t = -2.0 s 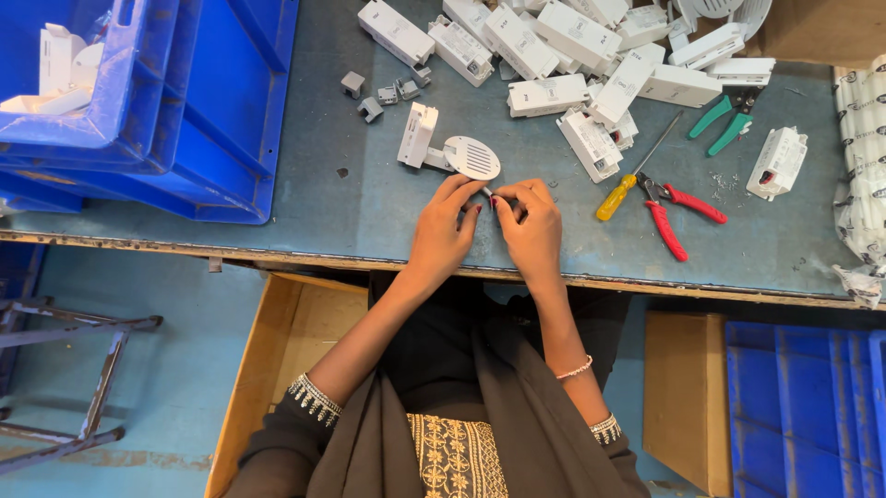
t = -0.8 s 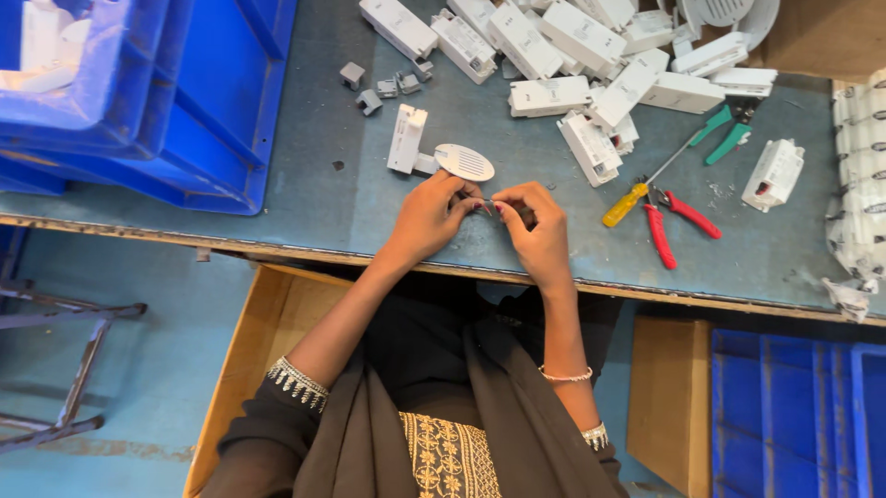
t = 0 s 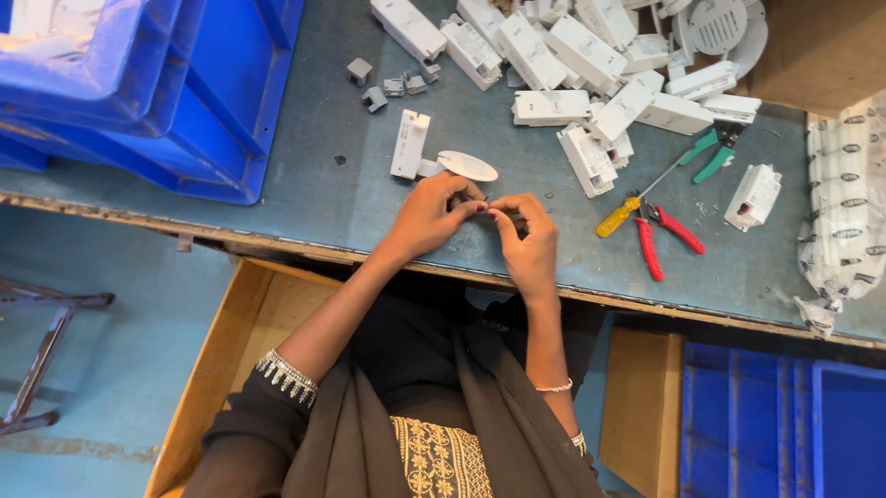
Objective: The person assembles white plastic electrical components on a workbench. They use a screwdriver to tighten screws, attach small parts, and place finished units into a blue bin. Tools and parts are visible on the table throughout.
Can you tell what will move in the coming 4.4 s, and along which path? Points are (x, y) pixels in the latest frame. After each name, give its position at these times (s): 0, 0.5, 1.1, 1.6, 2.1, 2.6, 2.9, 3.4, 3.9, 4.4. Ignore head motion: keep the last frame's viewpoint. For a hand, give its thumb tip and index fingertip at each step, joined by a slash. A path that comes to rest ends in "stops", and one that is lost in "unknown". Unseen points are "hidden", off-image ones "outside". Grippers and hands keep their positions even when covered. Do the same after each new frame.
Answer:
white rectangular LED driver: (586, 160) (586, 160) (574, 149) (551, 164) (520, 248) stops
yellow-handled screwdriver: (635, 202) (635, 202) (635, 202) (635, 202) (635, 202) (641, 202) (821, 175) (651, 232) (622, 233) (612, 235)
left hand: (480, 209)/(478, 203) (483, 208)/(484, 198) (477, 205)/(483, 192) (481, 206)/(486, 192) (481, 213)/(483, 200) (479, 219)/(483, 208) (481, 226)/(484, 213) stops
right hand: (494, 212)/(494, 206) (502, 203)/(499, 205) (573, 188)/(570, 158) (564, 187)/(549, 153) (528, 259)/(517, 221) (644, 220)/(634, 200) (845, 222)/(854, 207) (780, 252)/(686, 270) (746, 241)/(668, 276) (746, 222)/(665, 274)

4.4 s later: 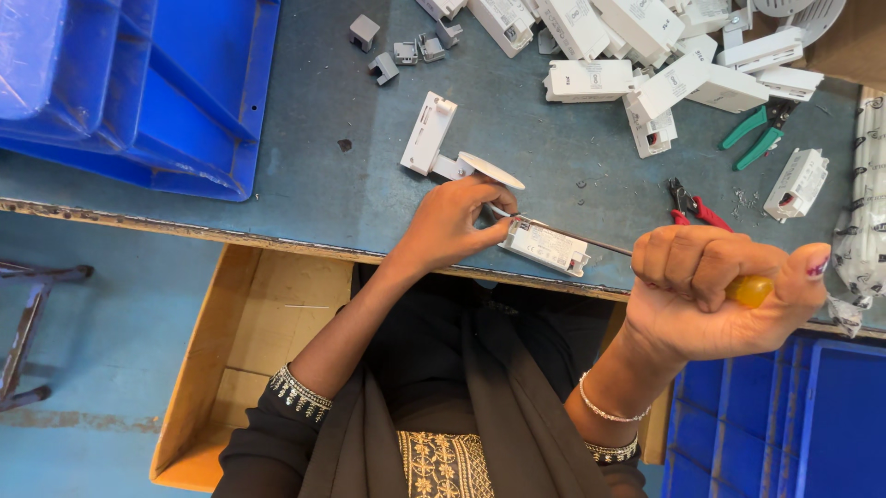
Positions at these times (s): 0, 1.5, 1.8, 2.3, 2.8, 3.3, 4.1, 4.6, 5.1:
yellow-handled screwdriver: (671, 266) (657, 270) (654, 269) (638, 258) (628, 252) (626, 253) (653, 270) (639, 262) (697, 273)
right hand: (837, 261)/(722, 305) (783, 266)/(722, 288) (780, 265)/(719, 281) (751, 236)/(694, 278) (732, 212)/(692, 273) (725, 210)/(687, 274) (771, 242)/(708, 297) (754, 228)/(705, 285) (832, 234)/(754, 284)

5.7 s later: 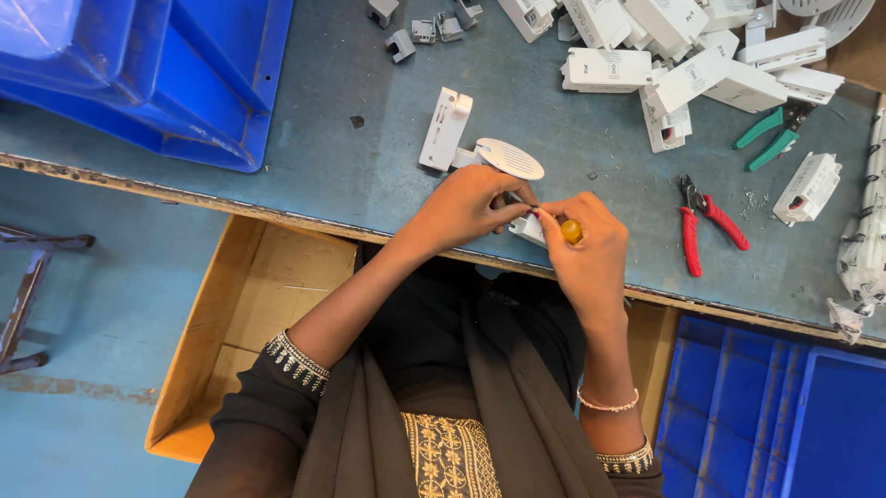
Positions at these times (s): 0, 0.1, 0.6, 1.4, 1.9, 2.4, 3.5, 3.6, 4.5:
yellow-handled screwdriver: (573, 235) (567, 234) (581, 227) (587, 229) (587, 231) (596, 231) (595, 228) stops
left hand: (529, 213)/(532, 207) (530, 212)/(532, 205) (531, 213)/(533, 205) (534, 210)/(534, 200) (531, 215)/(536, 207) (527, 218)/(532, 210) (517, 236)/(531, 216) (517, 235)/(527, 216) (513, 223)/(518, 209)
right hand: (541, 215)/(545, 212) (540, 217)/(545, 217) (546, 213)/(550, 216) (550, 209)/(555, 209) (551, 217)/(556, 214) (559, 221)/(559, 223) (558, 214)/(558, 216) stops

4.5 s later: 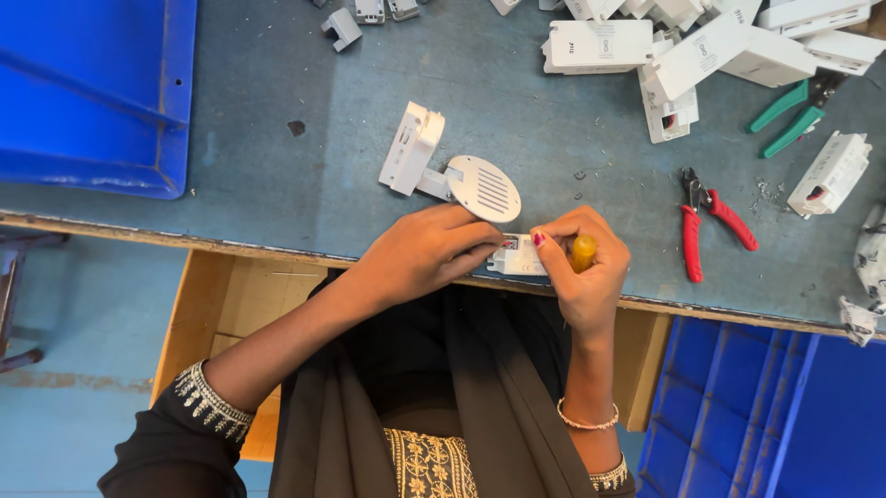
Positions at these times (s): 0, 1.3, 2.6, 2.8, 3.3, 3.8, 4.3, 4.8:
white track adapter with round vented plate and wire: (451, 180) (463, 177) (460, 184) (459, 182) (455, 183) (455, 186) (459, 194) (461, 198)
white rectangular LED driver: (527, 256) (528, 249) (543, 236) stops
yellow-handled screwdriver: (583, 253) (584, 283) (665, 413) (648, 411) (592, 466) outside outside (664, 446)
right hand: (542, 235)/(541, 237) (539, 236)/(540, 243) (885, 333)/(739, 345) (870, 318)/(730, 335) (809, 293)/(696, 327) (799, 273)/(685, 325) (786, 271)/(681, 325) (830, 258)/(720, 309)

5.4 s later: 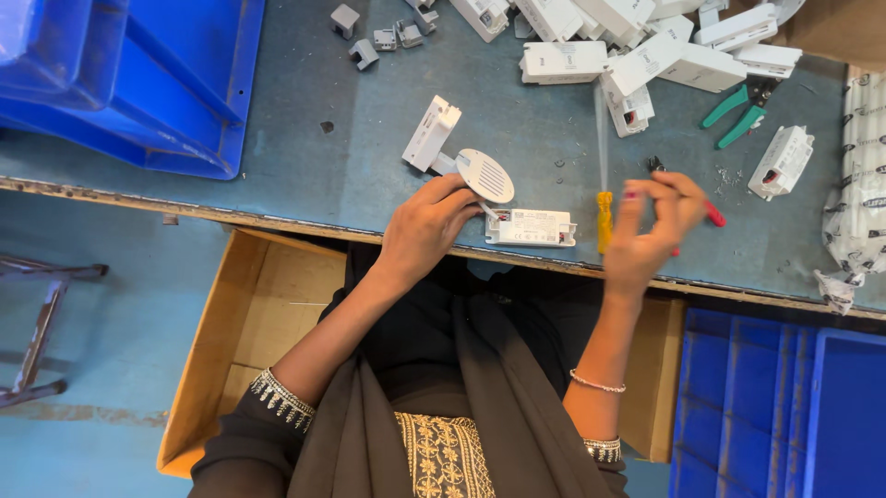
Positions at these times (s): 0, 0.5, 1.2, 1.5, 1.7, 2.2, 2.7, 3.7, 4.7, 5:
white rectangular LED driver: (530, 228) (532, 224) (540, 216) (547, 215) (528, 215) stops
yellow-handled screwdriver: (604, 194) (604, 194) (604, 194) (604, 194) (625, 161) (618, 186) stops
small gray plastic terminal cover: (363, 53) (363, 53) (363, 53) (367, 41) (390, 92) (507, 249) (523, 223) (541, 211) (538, 212) (554, 193)
left hand: (479, 212)/(478, 195) (478, 215)/(476, 202) (380, 72)/(351, 34) (375, 57)/(356, 40) (387, 120)/(380, 93) (503, 266)/(503, 234) (508, 246)/(506, 212) (463, 196)/(469, 180) (457, 184)/(442, 136) (458, 185)/(443, 136)
right hand: (631, 197)/(629, 192) (521, 243)/(541, 208) (563, 209)/(562, 195) (593, 200)/(582, 188) (621, 198)/(601, 181) (504, 265)/(504, 230) (535, 237)/(534, 211) (548, 217)/(552, 195) (537, 217)/(543, 194) (550, 201)/(555, 179)

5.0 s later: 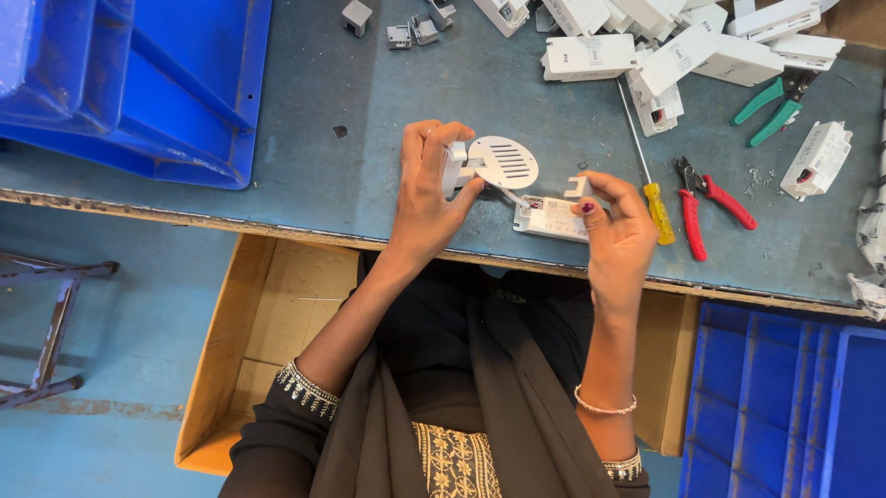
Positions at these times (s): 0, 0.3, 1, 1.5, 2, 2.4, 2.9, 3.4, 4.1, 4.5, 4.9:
left hand: (480, 182)/(466, 133) (480, 182)/(464, 131) (477, 181)/(457, 145) (469, 180)/(466, 146) (461, 172)/(445, 133) (452, 157)/(424, 135) (446, 158)/(414, 136) (449, 157)/(409, 134) (450, 157)/(411, 133) stops

